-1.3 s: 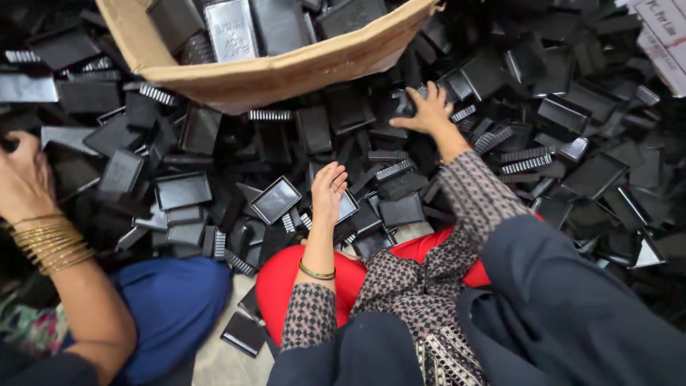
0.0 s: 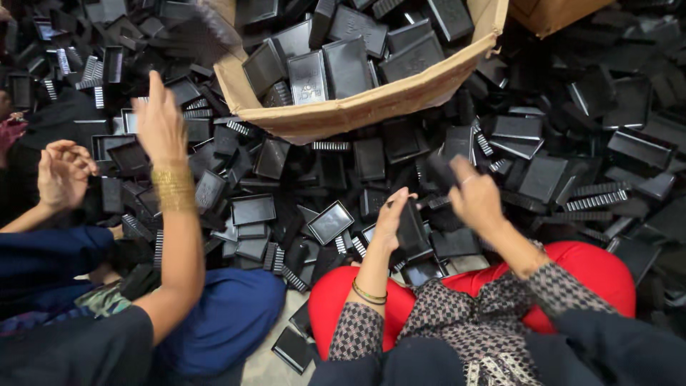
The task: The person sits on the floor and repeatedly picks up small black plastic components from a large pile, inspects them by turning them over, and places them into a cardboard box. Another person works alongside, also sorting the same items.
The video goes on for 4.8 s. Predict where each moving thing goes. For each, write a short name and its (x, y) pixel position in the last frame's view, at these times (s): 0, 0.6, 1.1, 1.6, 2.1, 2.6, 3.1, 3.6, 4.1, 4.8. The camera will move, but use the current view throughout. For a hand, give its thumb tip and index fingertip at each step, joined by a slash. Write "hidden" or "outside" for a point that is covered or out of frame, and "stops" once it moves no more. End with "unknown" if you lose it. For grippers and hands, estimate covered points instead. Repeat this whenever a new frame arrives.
black plastic case tray: (412, 229) (397, 220) (406, 225) hidden hidden hidden hidden hidden hidden hidden
black plastic case lid: (441, 173) (408, 219) (404, 216) hidden hidden hidden hidden hidden hidden hidden
black plastic case tray: hidden hidden hidden hidden (384, 198) (384, 225) (424, 219) (418, 243) (430, 145) hidden
black plastic case lid: hidden hidden hidden hidden hidden (449, 136) (437, 216) (422, 236) (433, 139) hidden
left hand: (406, 193)/(409, 188) (368, 192)/(392, 183) (404, 210)/(396, 183) (362, 194)/(364, 190) (369, 194)/(380, 189) (383, 195)/(385, 191) (410, 206)/(417, 204) (413, 224)/(403, 203) (378, 208)/(374, 185) (404, 205)/(415, 195)
right hand: (450, 188)/(452, 164) (408, 231)/(410, 208) (414, 225)/(413, 207) (410, 105)/(415, 105) (396, 205)/(403, 198) (445, 143)/(458, 127) (434, 244)/(450, 205) (427, 261)/(429, 231) (455, 177)/(469, 148) (474, 197)/(470, 186)

